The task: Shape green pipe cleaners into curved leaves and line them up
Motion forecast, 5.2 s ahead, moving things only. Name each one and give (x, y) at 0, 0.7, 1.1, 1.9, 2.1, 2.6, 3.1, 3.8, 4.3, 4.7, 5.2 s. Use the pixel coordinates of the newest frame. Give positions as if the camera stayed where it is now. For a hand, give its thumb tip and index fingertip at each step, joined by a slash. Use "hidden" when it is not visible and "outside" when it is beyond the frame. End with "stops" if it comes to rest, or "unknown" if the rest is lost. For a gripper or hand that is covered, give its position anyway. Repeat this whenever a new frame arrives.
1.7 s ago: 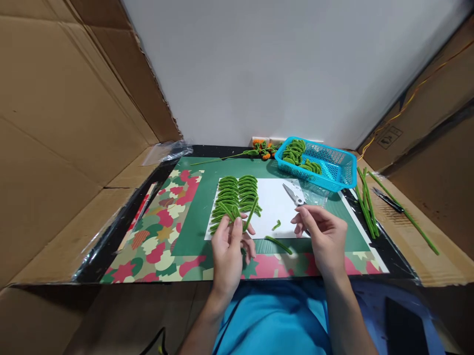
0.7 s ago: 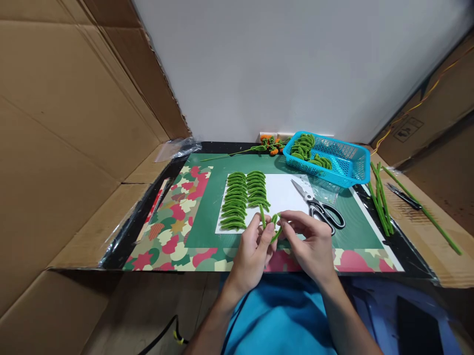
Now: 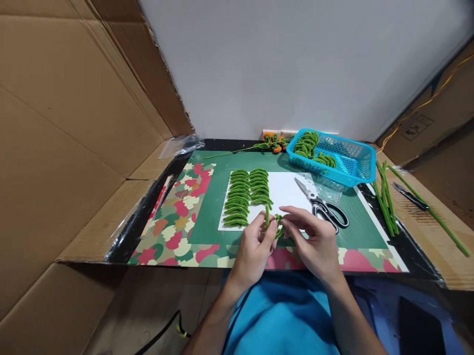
green pipe cleaner leaf: (273, 222) (274, 226) (272, 226) (271, 228) (276, 232) (268, 227) (267, 226) (268, 228) stops
left hand: (278, 221)/(276, 229) (286, 225)/(280, 238) (284, 225)/(279, 236) (286, 228)/(283, 237) (289, 234)/(287, 237) (277, 222)/(276, 228) (277, 220)/(275, 225) (280, 223)/(276, 228) (274, 227)/(270, 232) (277, 231)/(271, 236) (279, 228)/(273, 233)
right hand: (285, 222)/(279, 210) (290, 217)/(284, 219) (290, 219)/(282, 212) (294, 224)/(277, 219) (295, 221)/(279, 217) (287, 225)/(280, 225) (288, 228)/(277, 224) (287, 228)/(279, 224) (289, 230)/(278, 232) stops

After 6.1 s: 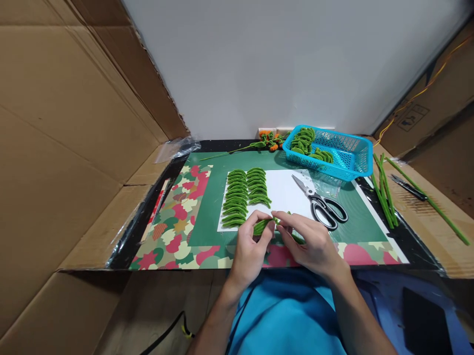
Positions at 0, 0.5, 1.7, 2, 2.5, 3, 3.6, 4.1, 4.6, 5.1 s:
green pipe cleaner leaf: (263, 226) (261, 230) (266, 244) (268, 248) (267, 254) (270, 245) (268, 251) (267, 256) (266, 256) (270, 256)
left hand: (276, 221)/(274, 223) (276, 225)/(273, 229) (277, 257)/(290, 251) (277, 245)/(282, 248) (284, 248)/(281, 254) (281, 241)/(284, 245) (281, 249)/(292, 245) (283, 246)/(281, 255) (281, 244)/(284, 253) (282, 248)/(285, 252)
right hand: (283, 230)/(270, 216) (283, 233)/(275, 223) (281, 234)/(297, 253) (283, 241)/(286, 254) (286, 245)/(291, 261) (284, 235)/(296, 254) (284, 230)/(299, 252) (288, 246)/(288, 257) (288, 241)/(291, 256) (289, 240)/(295, 256)

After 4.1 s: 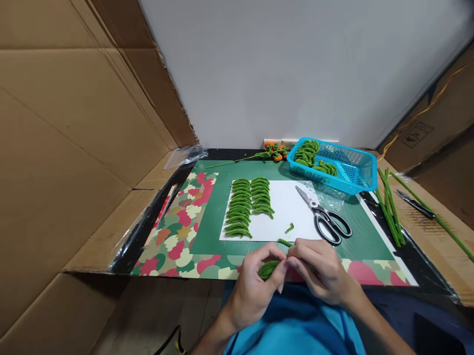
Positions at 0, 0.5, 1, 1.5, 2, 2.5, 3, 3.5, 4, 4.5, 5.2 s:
green pipe cleaner leaf: (270, 268) (269, 268) (273, 268) (272, 258) (281, 259) (283, 241) (282, 246) (286, 247) (284, 245) (284, 243) (291, 239)
left hand: (286, 258)/(284, 267) (284, 257)/(287, 266) (285, 260)/(288, 264) (288, 246)/(294, 258) (288, 252)/(293, 262) (288, 242)/(291, 257) (290, 244)/(285, 274) (294, 247)/(289, 278) (288, 244)/(285, 273) stops
right hand: (291, 258)/(291, 271) (292, 254)/(294, 269) (292, 252)/(299, 270) (297, 249)/(295, 258) (292, 241)/(302, 262) (301, 231)/(302, 244) (293, 236)/(287, 242) (296, 236)/(288, 220) (292, 241)/(282, 233) (293, 242)/(285, 236) (295, 241)/(292, 239)

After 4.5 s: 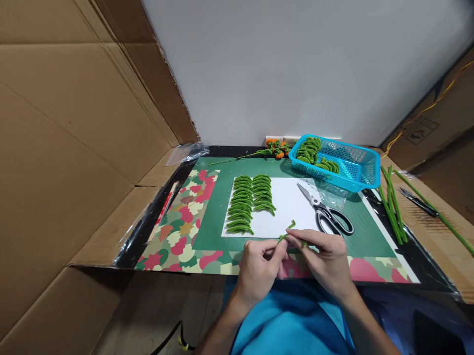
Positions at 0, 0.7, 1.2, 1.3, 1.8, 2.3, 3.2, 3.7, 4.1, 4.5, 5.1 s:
green pipe cleaner leaf: (285, 240) (292, 236) (287, 239) (287, 237) (289, 237) (287, 234) (277, 243) (278, 244) (272, 241) (272, 240) (275, 234)
left hand: (287, 241)/(286, 267) (289, 241)/(283, 268) (287, 239)/(286, 267) (287, 238)/(288, 262) (288, 241)/(294, 233) (287, 237)/(292, 238) (286, 240)/(292, 241) (289, 241)/(292, 246) (286, 235)/(289, 235) (285, 235)/(286, 236) (281, 231)/(282, 232)
right hand: (294, 239)/(286, 232) (297, 238)/(293, 236) (295, 240)/(290, 239) (295, 238)/(290, 237) (296, 237)/(292, 240) (299, 235)/(293, 235) (299, 238)/(284, 232) (295, 239)/(284, 228) (293, 237)/(291, 245) (293, 237)/(290, 246) (295, 237)/(291, 241)

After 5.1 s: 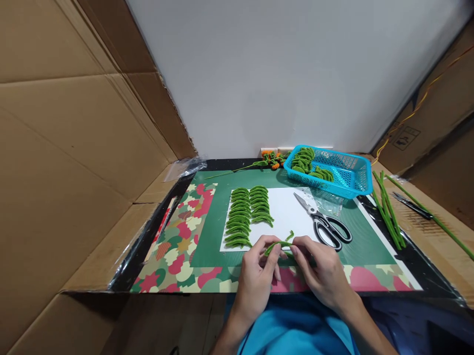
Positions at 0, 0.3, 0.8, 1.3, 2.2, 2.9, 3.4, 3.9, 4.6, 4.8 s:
green pipe cleaner leaf: (275, 247) (275, 246) (289, 251) (298, 248) (299, 255) (296, 251) (292, 247) (293, 248) (266, 222) (267, 223)
left hand: (280, 244)/(282, 245) (281, 244)/(284, 244) (291, 251)/(295, 262) (294, 254)/(291, 282) (296, 262)/(287, 297) (291, 252)/(287, 278) (289, 250)/(293, 246) (287, 250)/(293, 243) (264, 223)/(268, 223) (265, 224)/(268, 224)
right hand: (295, 248)/(291, 253) (296, 248)/(291, 254) (296, 247)/(299, 261) (302, 243)/(306, 257) (294, 247)/(309, 271) (306, 250)/(308, 271) (302, 243)/(308, 267) (299, 243)/(306, 267) (301, 236)/(290, 229) (297, 237)/(289, 234)

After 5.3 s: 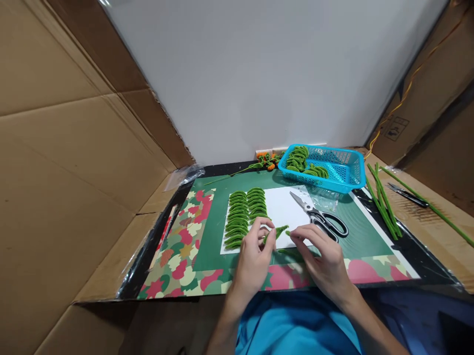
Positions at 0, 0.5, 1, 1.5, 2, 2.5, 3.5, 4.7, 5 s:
green pipe cleaner leaf: (276, 233) (276, 246) (277, 254) (277, 251) (276, 248) stops
small green pipe cleaner scrap: (289, 234) (287, 239) (290, 243) (288, 244) stops
left hand: (276, 229)/(275, 231) (282, 242)/(283, 244) (289, 250)/(287, 250) (287, 247)/(286, 241) (287, 248)/(284, 244) (285, 247)/(283, 243) (283, 244)/(279, 240) (286, 247)/(282, 243) (285, 247)/(283, 242)
right hand: (298, 238)/(291, 239) (294, 248)/(284, 250) (296, 249)/(285, 251) (291, 250)/(284, 249) (290, 254)/(283, 252) (290, 253)/(283, 252) (290, 250)/(282, 250) (289, 251)/(286, 257) (289, 248)/(287, 254)

